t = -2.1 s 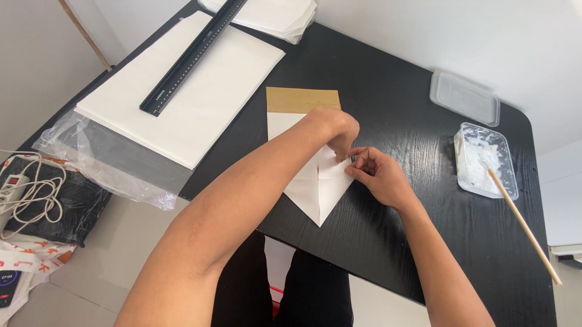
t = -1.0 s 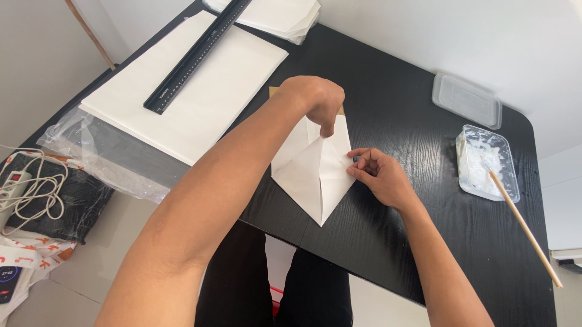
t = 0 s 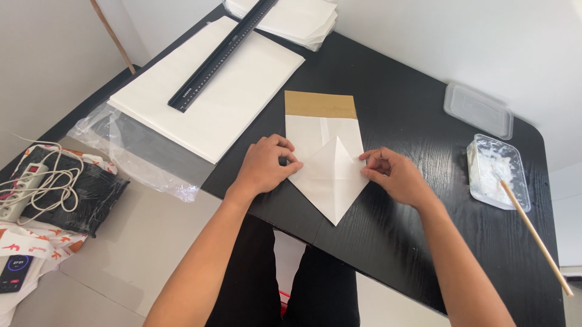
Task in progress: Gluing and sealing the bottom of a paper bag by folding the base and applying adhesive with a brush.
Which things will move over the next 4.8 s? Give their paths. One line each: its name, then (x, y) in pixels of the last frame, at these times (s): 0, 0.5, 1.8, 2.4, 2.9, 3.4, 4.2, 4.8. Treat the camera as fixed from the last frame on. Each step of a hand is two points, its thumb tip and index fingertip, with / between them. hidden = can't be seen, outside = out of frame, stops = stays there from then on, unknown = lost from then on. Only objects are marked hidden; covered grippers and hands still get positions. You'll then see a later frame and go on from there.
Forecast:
left hand: (297, 166)/(295, 168) (299, 166)/(297, 166) (295, 167)/(296, 166) (300, 164)/(297, 163) (311, 151)/(315, 148) (313, 151)/(311, 152) (336, 140)/(333, 134) (335, 136)/(334, 135)
right hand: (365, 173)/(369, 168) (303, 166)/(303, 159) (322, 147)/(326, 143) (354, 149)/(349, 135) (351, 165)/(342, 154) (347, 164)/(344, 158) stops

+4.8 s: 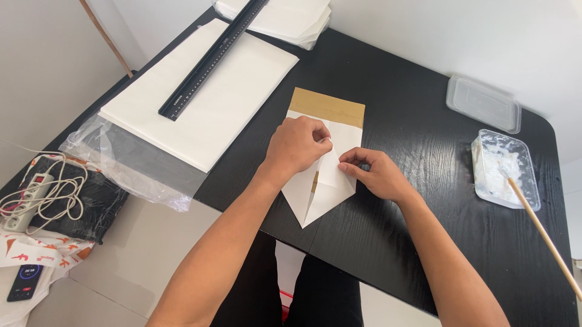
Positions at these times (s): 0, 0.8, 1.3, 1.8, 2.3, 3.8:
right hand: (339, 165)/(338, 161) (339, 167)/(337, 162) (339, 153)/(338, 145) (327, 145)/(326, 121) (328, 142)/(325, 123) (334, 145)/(334, 142)

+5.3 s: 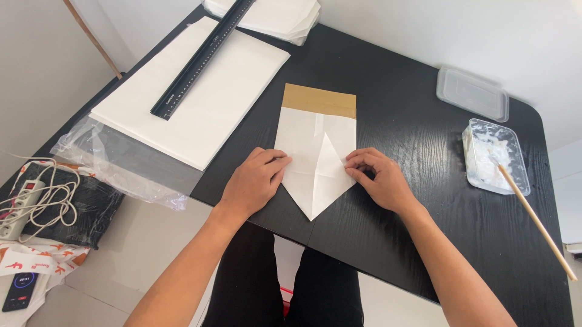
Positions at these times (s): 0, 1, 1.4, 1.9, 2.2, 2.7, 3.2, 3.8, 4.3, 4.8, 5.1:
left hand: (283, 167)/(288, 163) (302, 242)/(307, 213) (305, 245)/(308, 229) (305, 242)/(312, 232) (307, 242)/(318, 227) (318, 254)/(323, 215) (317, 259)/(319, 220) (316, 264)/(317, 227) (277, 155)/(283, 149) (284, 162)/(284, 163) (284, 166)/(284, 166)

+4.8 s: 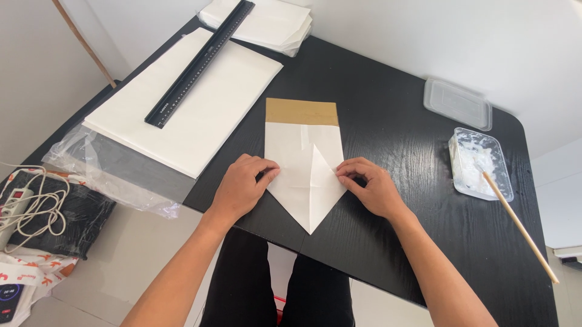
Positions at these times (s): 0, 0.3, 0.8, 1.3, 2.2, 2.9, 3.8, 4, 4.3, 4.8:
left hand: (277, 169)/(277, 170) (277, 173)/(277, 173) (278, 173)/(276, 173) (285, 167)/(282, 169) (286, 169)/(290, 162) (292, 168)/(295, 164) (321, 171)/(324, 165) (318, 166)/(320, 165) (322, 160)/(322, 164) (323, 155)/(321, 164)
right hand: (340, 179)/(337, 174) (340, 179)/(337, 174) (339, 179)/(337, 174) (335, 180)/(335, 173) (330, 175)/(330, 166) stops

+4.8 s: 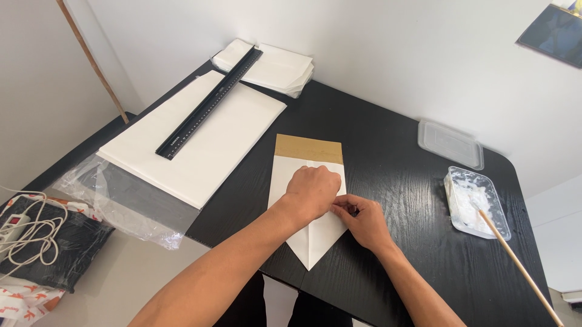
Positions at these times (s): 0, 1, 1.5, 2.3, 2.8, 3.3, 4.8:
left hand: (324, 190)/(323, 198) (293, 202)/(297, 199) (294, 205)/(299, 199) (297, 205)/(301, 199) (293, 204)/(298, 200) (293, 204)/(298, 200) (319, 214)/(319, 212)

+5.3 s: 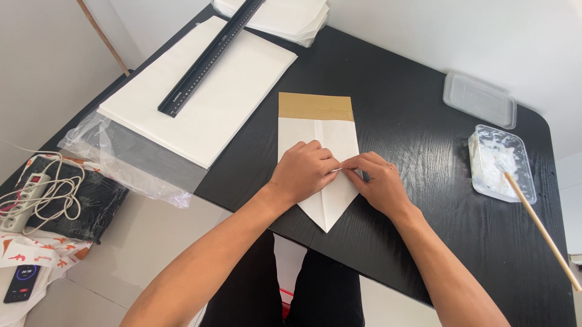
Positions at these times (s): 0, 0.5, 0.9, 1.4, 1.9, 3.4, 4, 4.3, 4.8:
left hand: (335, 170)/(332, 170) (338, 169)/(334, 168) (340, 165)/(333, 170) (327, 164)/(321, 168) (300, 163)/(304, 155) (302, 181)/(313, 186) (299, 174)/(311, 166) (298, 170)/(305, 164) (297, 170)/(303, 164)
right hand: (348, 170)/(343, 168) (348, 170)/(343, 168) (348, 171)/(343, 167) (346, 170)/(342, 169) (349, 169)/(344, 165) (346, 193)/(332, 193) (347, 199)/(332, 194) (399, 218)/(390, 203) (544, 226)/(562, 221)

